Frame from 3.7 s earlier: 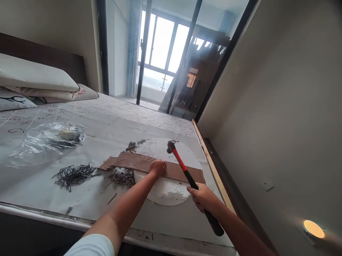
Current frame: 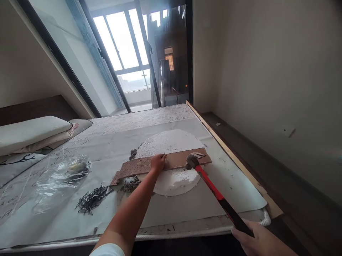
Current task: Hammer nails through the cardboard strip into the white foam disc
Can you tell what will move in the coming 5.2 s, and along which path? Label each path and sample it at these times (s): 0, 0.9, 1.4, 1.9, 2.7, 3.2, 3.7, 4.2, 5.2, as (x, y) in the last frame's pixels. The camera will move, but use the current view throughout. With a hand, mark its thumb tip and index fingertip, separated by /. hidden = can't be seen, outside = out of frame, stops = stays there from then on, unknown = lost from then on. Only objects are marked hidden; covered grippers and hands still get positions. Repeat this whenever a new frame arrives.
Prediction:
red and black claw hammer: (216, 193) (183, 174) (181, 169) (182, 168) (186, 173) (188, 179) (188, 217) (188, 190) (172, 174)
left hand: (166, 155)/(166, 159) (166, 158)/(167, 160) (166, 159)/(167, 161) (165, 159)/(167, 162) (156, 159)/(158, 158) (155, 158)/(158, 157) (132, 182)/(135, 179) (168, 215)/(169, 222) (176, 195)/(180, 199)
right hand: (227, 227)/(230, 237) (181, 183)/(191, 183) (179, 184)/(189, 183) (178, 183)/(189, 183) (183, 183)/(190, 185) (187, 192)/(192, 194) (212, 245)/(213, 241) (183, 201)/(195, 201) (169, 185)/(175, 186)

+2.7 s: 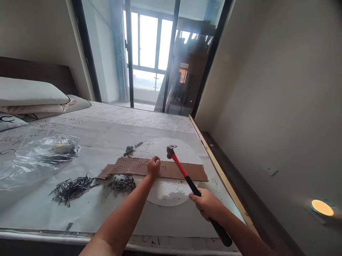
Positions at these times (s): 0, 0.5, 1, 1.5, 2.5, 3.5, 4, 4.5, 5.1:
red and black claw hammer: (191, 184) (191, 191) (186, 230) (195, 202) (177, 181) (173, 186) (170, 182) (178, 193) (184, 189)
left hand: (158, 161)/(160, 161) (158, 160)/(160, 160) (136, 178)/(138, 177) (170, 223)/(166, 231) (174, 204)/(176, 210) (162, 189)/(159, 175) (163, 188)/(158, 176) (162, 187)/(159, 175) (161, 185)/(159, 174)
right hand: (187, 193)/(194, 197) (188, 204)/(193, 207) outside (189, 212)/(199, 215) (172, 192)/(178, 195) (170, 196)/(175, 196) (165, 192)/(172, 193) (176, 202)/(182, 203) (180, 199)/(186, 202)

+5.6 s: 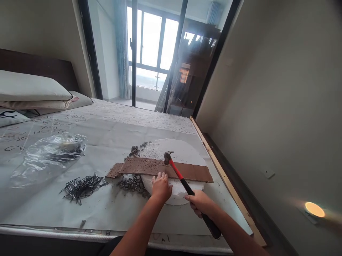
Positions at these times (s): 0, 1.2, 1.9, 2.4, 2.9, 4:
red and black claw hammer: (188, 188) (177, 218) stops
left hand: (171, 186)/(168, 175) (152, 176)/(164, 174) (176, 186)/(177, 181) (172, 184)/(171, 178) (169, 185)/(170, 176) (169, 182)/(169, 174)
right hand: (184, 197)/(188, 197) (178, 220)/(176, 201) (178, 168)/(177, 169) (174, 168)/(173, 169) (172, 168)/(171, 166) (169, 162)/(173, 163)

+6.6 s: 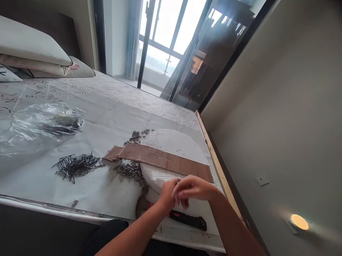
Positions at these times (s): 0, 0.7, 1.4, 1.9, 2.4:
left hand: (180, 185)/(184, 186) (161, 179)/(163, 168) (165, 178)/(163, 168) stops
right hand: (174, 195)/(167, 199) (176, 162)/(174, 163) stops

